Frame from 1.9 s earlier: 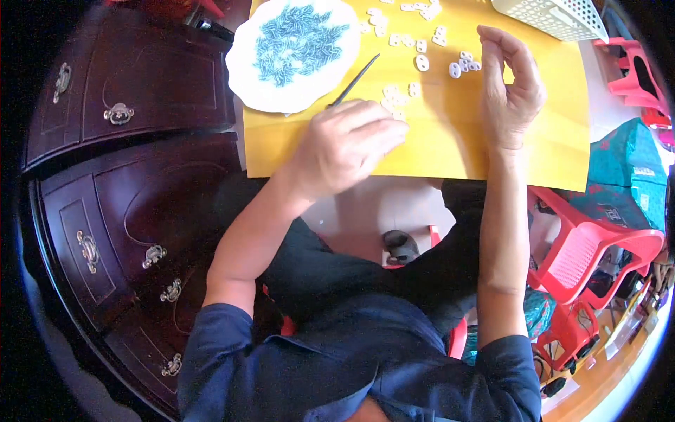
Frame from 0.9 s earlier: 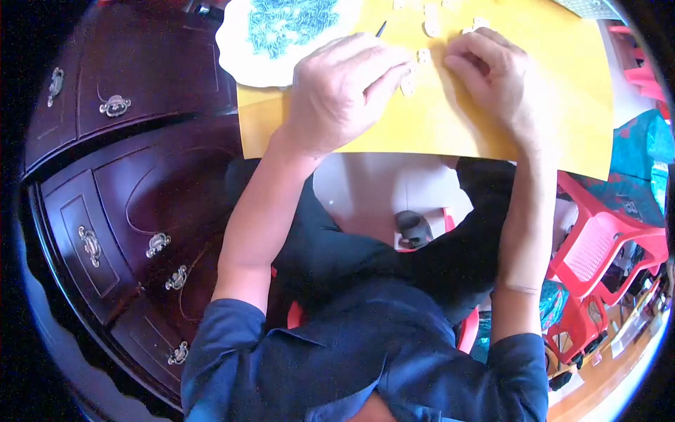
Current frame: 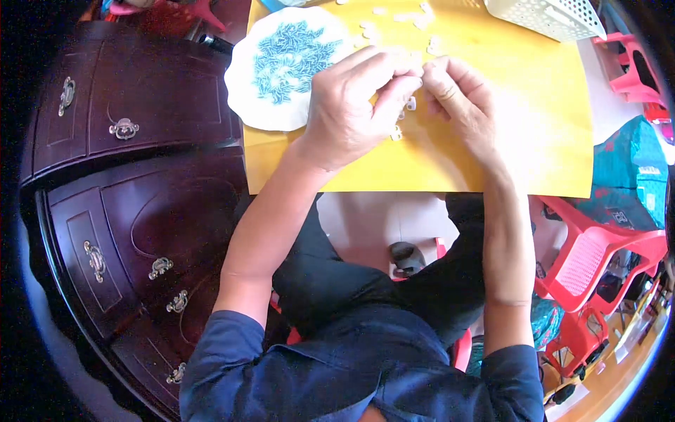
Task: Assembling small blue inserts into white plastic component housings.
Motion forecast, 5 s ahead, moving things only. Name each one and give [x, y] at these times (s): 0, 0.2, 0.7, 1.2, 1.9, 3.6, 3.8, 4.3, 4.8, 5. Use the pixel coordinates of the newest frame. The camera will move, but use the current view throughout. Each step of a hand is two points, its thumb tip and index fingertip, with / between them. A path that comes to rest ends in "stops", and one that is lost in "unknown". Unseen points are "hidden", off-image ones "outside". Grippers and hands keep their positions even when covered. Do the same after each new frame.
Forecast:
white plastic housing half: hidden hidden hidden [429, 81] [449, 75] [438, 81] [438, 81] [439, 81] [437, 82] [450, 77]
small blue spring insert: hidden hidden hidden [424, 77] [441, 73] [433, 77] [433, 77] [434, 78] [435, 79] [454, 73]
left hand: [410, 80]/[409, 73] [396, 71]/[392, 67] [406, 74]/[399, 70] [415, 75]/[409, 73] [426, 71]/[424, 71] [425, 74]/[425, 60] [425, 74]/[425, 60] [430, 77]/[430, 63] [429, 77]/[431, 67] [432, 80]/[438, 57]
right hand: [427, 73]/[418, 80] [428, 93]/[429, 86] [421, 102]/[422, 95] [440, 80]/[438, 69] [459, 71]/[450, 75] [446, 79]/[443, 77] unknown

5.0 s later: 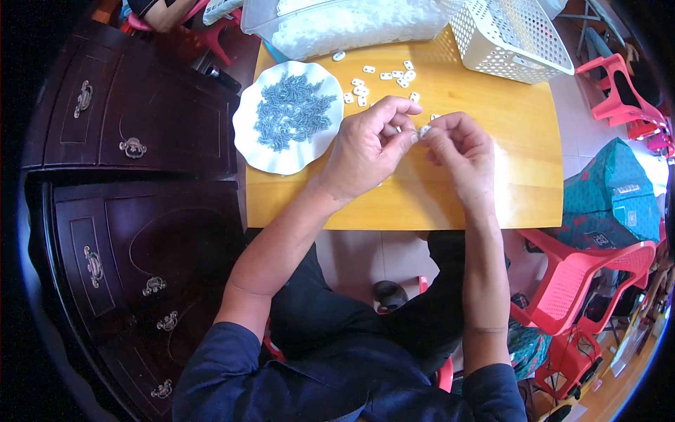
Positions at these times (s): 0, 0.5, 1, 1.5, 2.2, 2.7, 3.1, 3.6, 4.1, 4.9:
white plastic housing half: [425, 131] [472, 116] [463, 115] [457, 115] [443, 117] [419, 129] stops
white oval plastic housing half: hidden [427, 135] hidden hidden [419, 141] [404, 127] stops
small blue spring insert: [427, 127] [466, 114] hidden hidden hidden hidden hidden hidden hidden hidden
left hand: [409, 134]/[414, 115] [423, 149]/[425, 130] [428, 154]/[424, 150] [452, 183]/[456, 177] [430, 154]/[427, 144] [405, 139]/[409, 117] stops
right hand: [430, 131]/[430, 130] [479, 117]/[476, 116] [470, 116]/[467, 114] [462, 117]/[458, 116] [451, 119]/[449, 116] [427, 128]/[423, 125] [425, 131]/[423, 128] stops

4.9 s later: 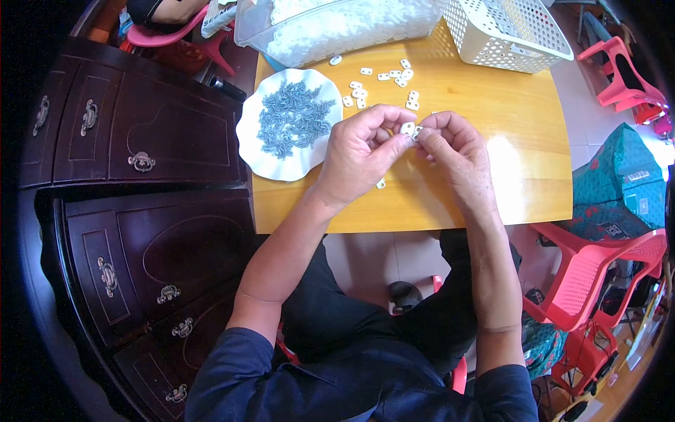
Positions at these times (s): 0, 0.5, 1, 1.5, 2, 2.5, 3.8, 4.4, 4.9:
white oval plastic housing half: [407, 129] [392, 123] [399, 121] [401, 125] [404, 127] [406, 128] stops
left hand: [406, 139]/[410, 120] [395, 129]/[397, 119] [399, 127]/[398, 124] [400, 132]/[407, 116] [398, 131]/[407, 116] [400, 132]/[409, 119] [401, 136]/[414, 126] stops

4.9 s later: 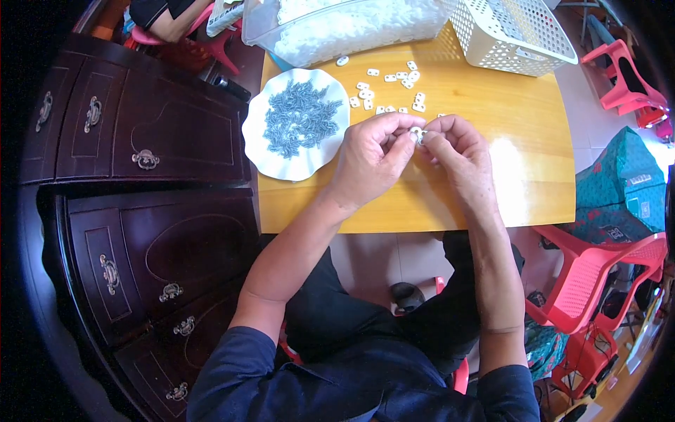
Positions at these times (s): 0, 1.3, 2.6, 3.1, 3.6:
white plastic housing half: [421, 137] [424, 133] [423, 129] [417, 133] [410, 127]

